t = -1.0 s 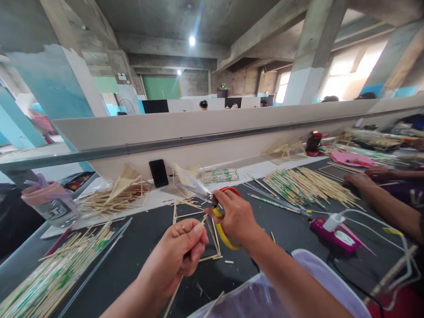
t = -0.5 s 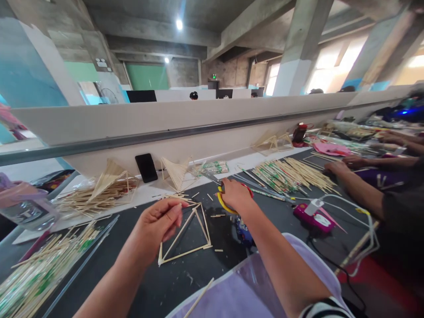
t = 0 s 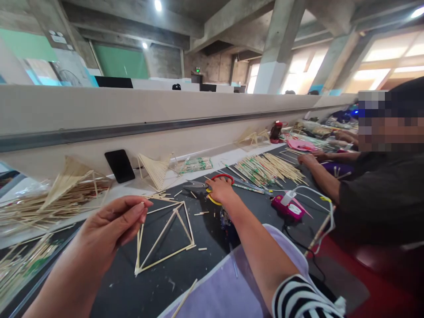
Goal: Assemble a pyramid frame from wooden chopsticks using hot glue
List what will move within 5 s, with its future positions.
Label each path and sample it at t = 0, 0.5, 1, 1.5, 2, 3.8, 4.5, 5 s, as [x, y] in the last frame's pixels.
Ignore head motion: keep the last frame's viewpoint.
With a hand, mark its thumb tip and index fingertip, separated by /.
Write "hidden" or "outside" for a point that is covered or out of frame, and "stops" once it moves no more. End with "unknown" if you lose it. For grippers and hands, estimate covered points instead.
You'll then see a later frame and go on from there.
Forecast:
red and yellow handled scissors: [215, 187] [213, 199] stops
short cut wooden chopstick: [150, 228] [132, 253] [159, 283] [198, 175] [187, 202] [259, 167] [184, 196] [170, 203]
chopstick pyramid frame: [165, 233] [165, 233] [165, 233] [165, 233] [166, 231] [158, 235] stops
left hand: [146, 211]/[145, 205] [141, 215]/[134, 206] [141, 220]/[142, 214] [124, 196]/[123, 189] [138, 250]/[140, 240] [194, 290]/[203, 276] [140, 287]/[140, 287] [140, 288]/[140, 287]
right hand: [208, 195]/[205, 183] [189, 197]/[181, 187] [154, 267]/[160, 283] [197, 184]/[194, 182] [188, 211]/[186, 211] [233, 173]/[226, 166] [176, 202]/[172, 200] [169, 212]/[164, 212]

